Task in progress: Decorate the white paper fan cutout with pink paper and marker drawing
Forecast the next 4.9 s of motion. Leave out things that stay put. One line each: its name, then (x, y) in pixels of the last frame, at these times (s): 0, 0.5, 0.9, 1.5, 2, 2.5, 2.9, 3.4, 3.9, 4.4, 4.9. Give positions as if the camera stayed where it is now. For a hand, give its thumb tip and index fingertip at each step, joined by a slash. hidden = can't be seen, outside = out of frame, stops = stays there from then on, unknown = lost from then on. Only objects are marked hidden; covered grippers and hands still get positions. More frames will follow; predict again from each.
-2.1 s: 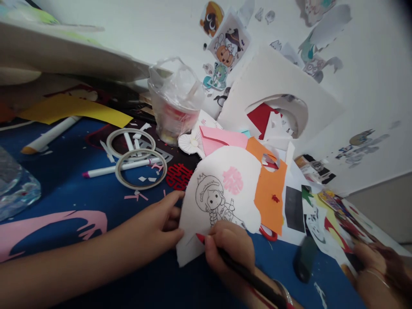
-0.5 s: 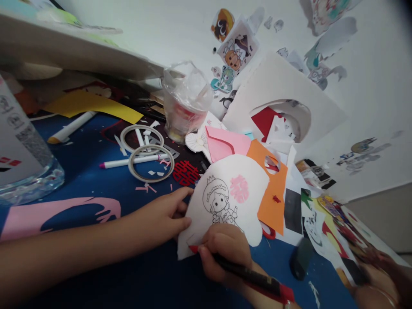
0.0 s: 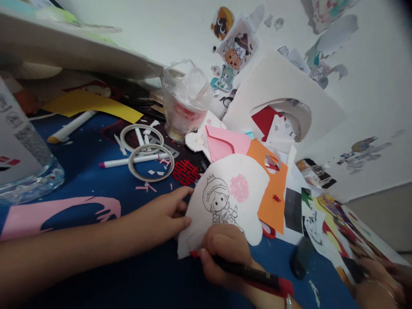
red and black pen: (243, 271) (248, 265) (248, 262) (249, 260) (251, 274) (250, 279) (252, 281) (254, 281) (256, 269) (247, 268) (250, 267)
left hand: (201, 222)/(203, 200) (200, 222)/(204, 199) (198, 222)/(204, 199) (199, 222)/(204, 200) (199, 222)/(202, 200) (198, 222)/(203, 200) (198, 222)/(202, 201) (198, 222)/(202, 197) (196, 212)/(197, 200) (197, 215)/(194, 205) (198, 215)/(193, 205)
right hand: (202, 251)/(219, 269) (209, 236)/(216, 254) (209, 236)/(218, 255) (211, 238)/(221, 258) (209, 251)/(222, 270) (208, 252)/(220, 273) (209, 251)/(224, 273) (215, 248)/(223, 270) (215, 239)/(219, 252) (214, 235)/(219, 255) (216, 232)/(220, 253)

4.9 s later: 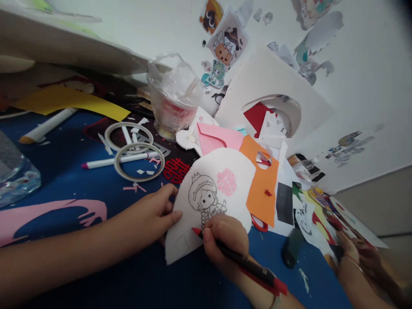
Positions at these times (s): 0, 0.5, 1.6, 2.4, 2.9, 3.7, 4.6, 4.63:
red and black pen: (240, 261) (239, 260) (239, 259) (244, 248) (241, 257) (247, 252) stops
right hand: (207, 230)/(212, 250) (208, 228)/(213, 248) (204, 233)/(214, 252) (212, 222)/(221, 244) (206, 233)/(218, 252) (211, 231)/(223, 250) (213, 229)/(226, 248) (212, 231)/(226, 249)

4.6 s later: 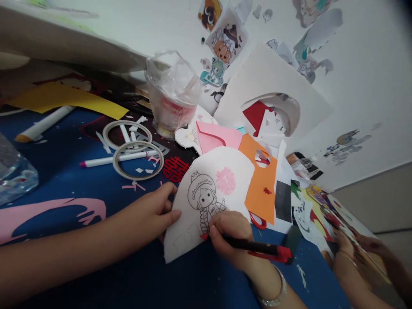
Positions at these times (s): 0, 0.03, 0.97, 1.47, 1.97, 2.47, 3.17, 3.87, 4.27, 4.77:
white paper fan cutout with girl drawing: (209, 200) (209, 200) (209, 199) (210, 201) (214, 214) (215, 215) (211, 217) stops
red and black pen: (247, 245) (247, 247) (260, 240) (292, 221) (261, 237) (230, 259) (230, 275) (231, 279) (225, 285) (230, 285)
left hand: (188, 213)/(183, 203) (188, 213)/(183, 204) (189, 212)/(187, 198) (186, 193)/(183, 191) (192, 222)/(183, 210) (196, 225)/(185, 213) (193, 222)/(185, 214) (191, 221)/(185, 213) stops
right hand: (212, 227)/(225, 245) (211, 229)/(225, 246) (224, 216)/(229, 237) (273, 189)/(268, 187) (228, 221)/(220, 216) (187, 252)/(198, 262) (188, 258)/(192, 272) (179, 264)/(186, 269) (182, 294)/(184, 276) (189, 259)/(201, 275)

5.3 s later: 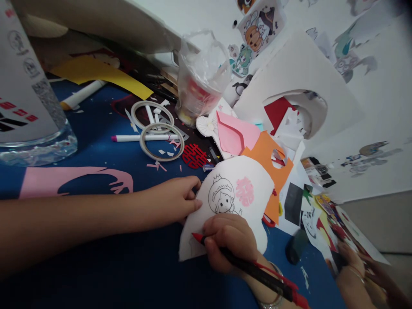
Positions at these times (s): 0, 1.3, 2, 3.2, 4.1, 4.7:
red and black pen: (250, 269) (250, 267) (251, 263) stops

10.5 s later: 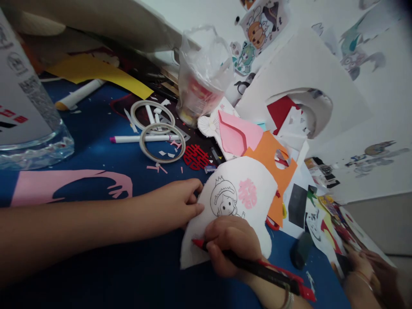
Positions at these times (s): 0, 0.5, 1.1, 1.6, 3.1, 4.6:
red and black pen: (253, 268) (254, 266) (276, 256) (252, 274) (252, 272) (251, 271)
right hand: (209, 245)/(217, 260) (211, 245)/(222, 261) (237, 227)/(243, 246) (207, 250)/(217, 266) (212, 248)/(220, 263) (210, 247)/(218, 262)

